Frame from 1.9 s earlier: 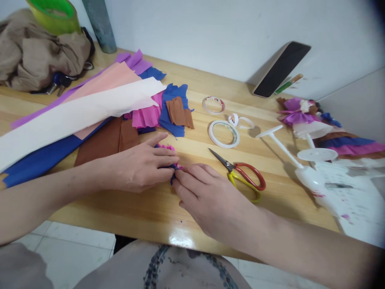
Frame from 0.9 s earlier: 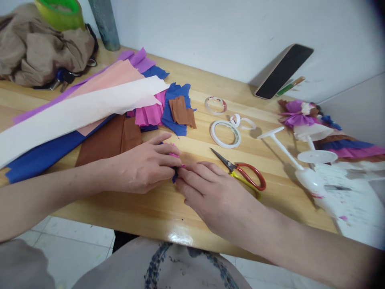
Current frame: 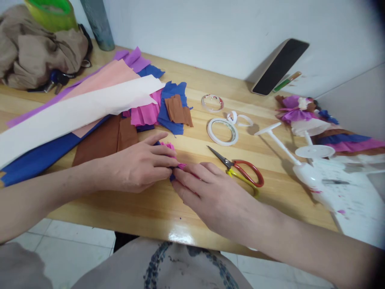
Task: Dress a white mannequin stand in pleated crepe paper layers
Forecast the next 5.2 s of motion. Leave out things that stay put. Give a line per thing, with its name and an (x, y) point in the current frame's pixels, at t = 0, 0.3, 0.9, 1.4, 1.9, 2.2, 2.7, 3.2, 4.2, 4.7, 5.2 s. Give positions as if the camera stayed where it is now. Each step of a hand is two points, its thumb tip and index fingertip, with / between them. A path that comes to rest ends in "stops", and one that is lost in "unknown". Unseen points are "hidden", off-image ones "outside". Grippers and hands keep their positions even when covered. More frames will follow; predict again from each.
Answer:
white mannequin stand with pink, blue and peach pleated paper: (178, 167) (178, 167) (177, 167) (178, 167) (177, 169) (185, 177) (189, 177) (191, 174) (194, 168) (189, 177) (195, 164)
bare white mannequin stand: (305, 173) (305, 173) (305, 173) (305, 173) (305, 173) (305, 173) (305, 173) (319, 125) (223, 10) (226, 5) (226, 5)
left hand: (164, 171)/(170, 179) (165, 170)/(169, 181) (166, 168)/(164, 178) (167, 168)/(167, 177) (167, 166)/(167, 176) (165, 165)/(163, 176) (166, 161)/(168, 166) unknown
right hand: (184, 191)/(175, 188) (181, 191)/(174, 187) (181, 188)/(173, 183) (182, 187)/(172, 183) (186, 191)/(175, 185) (207, 183)/(202, 182) (239, 161)/(243, 172) (282, 126)/(270, 124) (187, 80)/(191, 76) (204, 190)/(218, 191) (210, 189)/(231, 195)

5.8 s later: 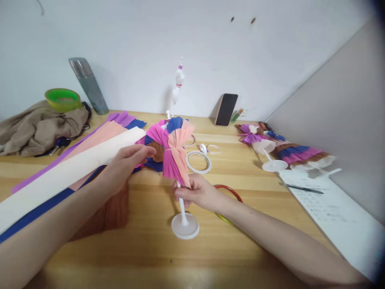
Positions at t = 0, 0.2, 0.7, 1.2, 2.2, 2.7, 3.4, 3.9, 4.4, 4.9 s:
white mannequin stand with pink, blue and peach pleated paper: (177, 161) (179, 156) (188, 151) (184, 156) (187, 163) (186, 162) (189, 161) (192, 161) stops
left hand: (155, 146)/(157, 153) (178, 151)/(178, 154) (209, 160)/(197, 155) (204, 158)/(192, 150) (203, 165)/(190, 161) (198, 166)/(191, 161) (205, 165)/(194, 162) (204, 162)/(195, 160) (204, 162)/(195, 160) (206, 164)/(195, 160)
right hand: (173, 193)/(179, 199) (170, 191)/(182, 197) (171, 192)/(182, 198) (192, 178)/(198, 184) (204, 148)/(200, 161) (198, 150)/(195, 162) (205, 145)/(204, 152) (217, 142)/(211, 143) (211, 148)/(207, 146) (213, 144)/(206, 144)

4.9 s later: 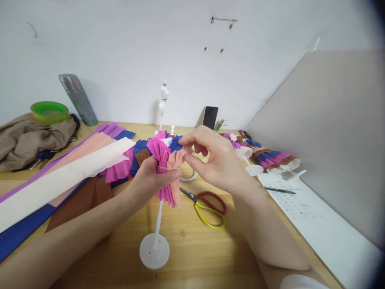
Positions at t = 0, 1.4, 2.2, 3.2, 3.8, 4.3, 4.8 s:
white mannequin stand with pink, blue and peach pleated paper: (167, 169) (167, 172) (167, 173) (166, 178) (166, 179) (162, 166) (166, 170)
left hand: (185, 172)/(177, 169) (186, 174)/(179, 172) (186, 177)/(181, 176) (186, 182)/(180, 183) (186, 182)/(179, 183) (181, 172)/(175, 171) (182, 190)/(174, 186)
right hand: (189, 153)/(182, 153) (182, 152)/(172, 156) (186, 161)/(177, 165) (183, 161)/(179, 169) (180, 162)/(166, 152) (196, 142)/(189, 132) (192, 173)/(188, 157)

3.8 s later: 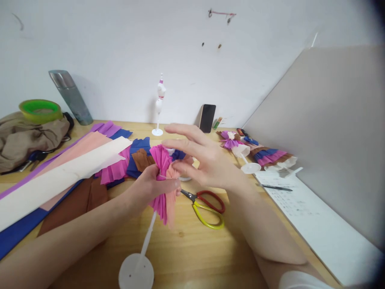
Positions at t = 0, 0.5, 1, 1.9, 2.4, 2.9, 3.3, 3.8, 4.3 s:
white mannequin stand with pink, blue and peach pleated paper: (164, 180) (158, 167) (163, 170) (157, 162) (161, 168) (161, 168) (155, 168) (144, 193) (151, 212)
left hand: (184, 182)/(177, 183) (179, 172)/(173, 172) (179, 191)/(172, 188) (178, 178)/(170, 170) (180, 181)/(168, 199) (185, 183)/(175, 187) (172, 178)/(170, 169) (159, 193)/(159, 189) (170, 213)/(166, 204)
right hand: (178, 162)/(163, 152) (194, 140)/(186, 131) (190, 174)/(186, 158) (199, 153)/(204, 145) (195, 150)/(206, 173) (203, 163)/(202, 148) (210, 132)/(212, 127) (204, 203)/(203, 201) (206, 205)/(192, 193)

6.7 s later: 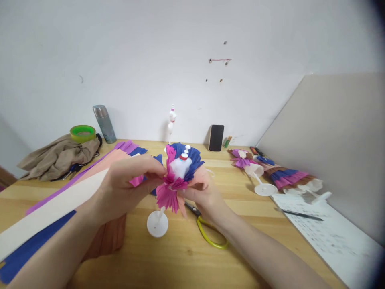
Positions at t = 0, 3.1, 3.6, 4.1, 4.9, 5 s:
left hand: (160, 176)/(168, 179) (145, 171)/(154, 179) (109, 149)/(166, 139) unknown

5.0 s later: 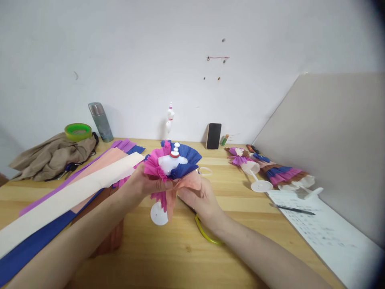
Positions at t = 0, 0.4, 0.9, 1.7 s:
left hand: (176, 186)/(167, 185) (176, 184)/(173, 185) (176, 183)/(172, 182) (182, 191)/(179, 193)
right hand: (176, 187)/(176, 193) (174, 190)/(174, 191) (174, 190)/(173, 176) (188, 182)/(177, 172)

